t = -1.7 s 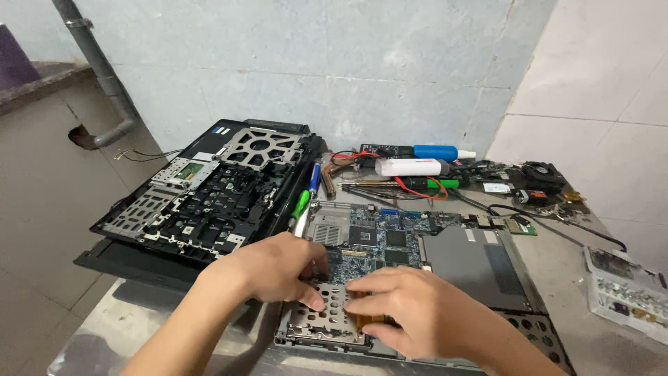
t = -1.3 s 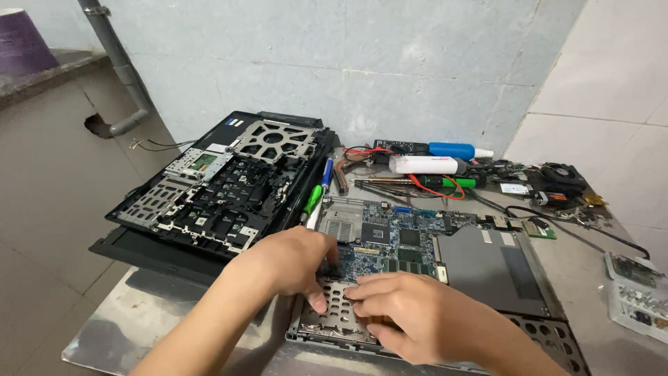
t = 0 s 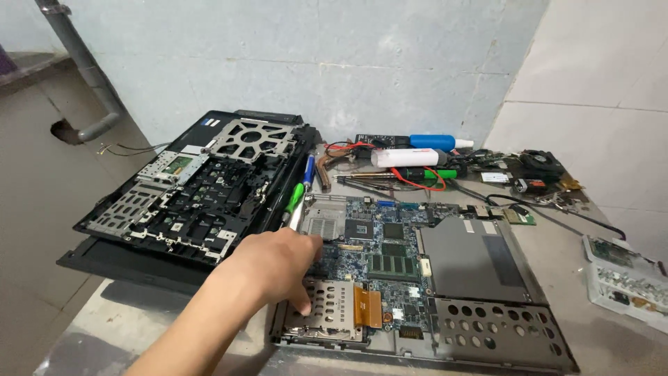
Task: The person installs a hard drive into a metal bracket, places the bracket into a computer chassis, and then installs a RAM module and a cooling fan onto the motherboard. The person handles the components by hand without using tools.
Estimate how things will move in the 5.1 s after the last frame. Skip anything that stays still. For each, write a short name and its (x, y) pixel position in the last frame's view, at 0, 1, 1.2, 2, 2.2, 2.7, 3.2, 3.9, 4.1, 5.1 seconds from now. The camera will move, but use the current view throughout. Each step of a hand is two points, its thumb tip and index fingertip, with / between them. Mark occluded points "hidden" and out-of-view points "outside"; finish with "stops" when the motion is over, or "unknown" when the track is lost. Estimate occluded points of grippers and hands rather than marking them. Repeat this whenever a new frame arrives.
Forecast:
black laptop cooling fan: (540, 165) (540, 165) (540, 165) (540, 165) (540, 165) (540, 165) (544, 160) (551, 159) (559, 137) (394, 190)
left hand: (303, 316)/(309, 260) (303, 313)/(309, 259) (303, 314)/(309, 262) (299, 320)/(313, 259) (309, 305)/(316, 256) (301, 326)/(320, 250) (312, 285)/(319, 256) (335, 276)/(319, 264) (333, 273)/(319, 258) (359, 209)/(362, 194)

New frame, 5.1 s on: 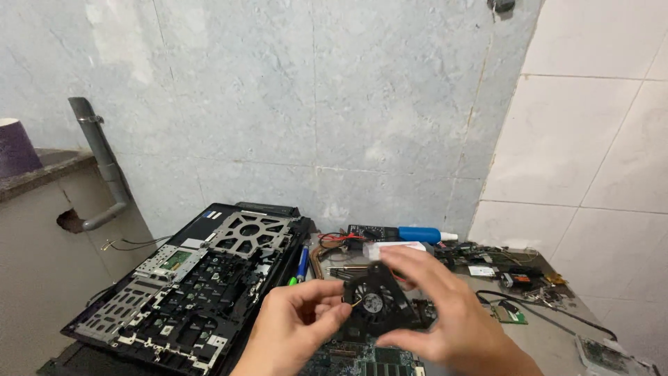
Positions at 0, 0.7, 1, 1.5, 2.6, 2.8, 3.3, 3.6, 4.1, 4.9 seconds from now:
black laptop cooling fan: (377, 302) (367, 304) (339, 306) (311, 317) (312, 298) (312, 311) (313, 321) (312, 318) (308, 322) (309, 324)
left hand: (348, 310)/(351, 293) (330, 301)/(338, 286) (303, 295)/(311, 284) (287, 305)/(293, 311) (296, 308)/(305, 310) (299, 316)/(308, 319) (292, 330)/(295, 336) (292, 323)/(294, 328) (288, 329)/(289, 335) (293, 333)/(302, 345)
right hand: (377, 342)/(380, 260) (361, 351)/(370, 261) (339, 341)/(337, 295) (322, 343)/(316, 319) (342, 302)/(336, 276) (341, 305)/(331, 289) (328, 336)/(320, 311) (324, 335)/(315, 302) (325, 337)/(315, 320) (327, 336)/(314, 329)

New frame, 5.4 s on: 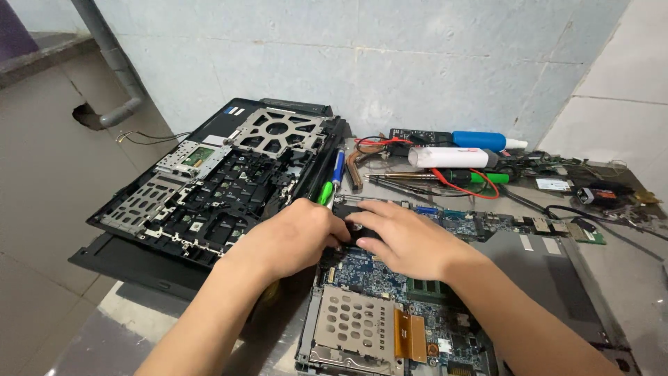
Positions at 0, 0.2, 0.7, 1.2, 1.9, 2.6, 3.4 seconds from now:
black laptop cooling fan: (353, 226) (352, 225) (356, 223) (371, 190) (357, 220) (352, 220) (357, 213)
left hand: (331, 239)/(342, 248) (321, 237)/(339, 247) (297, 180)/(323, 174) (369, 234)/(347, 170) (345, 235)/(347, 222) (323, 207)/(335, 198) (340, 215)/(337, 186)
right hand: (360, 239)/(354, 227) (359, 240)/(350, 226) (363, 231)/(350, 198) (386, 192)/(399, 165) (374, 236)/(366, 217) (377, 229)/(371, 187) (378, 207)/(374, 191)

